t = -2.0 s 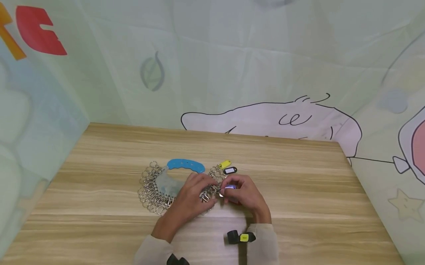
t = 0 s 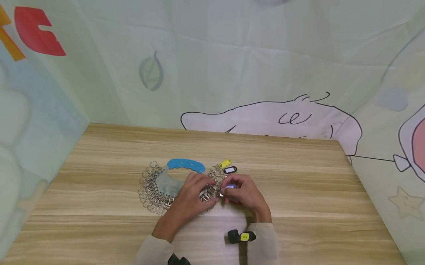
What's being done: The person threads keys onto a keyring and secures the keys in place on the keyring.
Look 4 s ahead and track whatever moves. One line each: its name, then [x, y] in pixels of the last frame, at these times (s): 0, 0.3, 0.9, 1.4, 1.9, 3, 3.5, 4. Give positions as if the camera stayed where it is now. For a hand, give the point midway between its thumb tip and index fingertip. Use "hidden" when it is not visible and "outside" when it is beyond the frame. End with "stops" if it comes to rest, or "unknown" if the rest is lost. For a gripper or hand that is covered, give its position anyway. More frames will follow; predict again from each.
key with blue tag: [227, 189] [228, 189] [228, 189] [228, 188] [228, 189] [229, 192] [229, 204] [227, 209]
right hand: [214, 189] [214, 188] [214, 188] [215, 189] [215, 189] [216, 192] [223, 201] [221, 207]

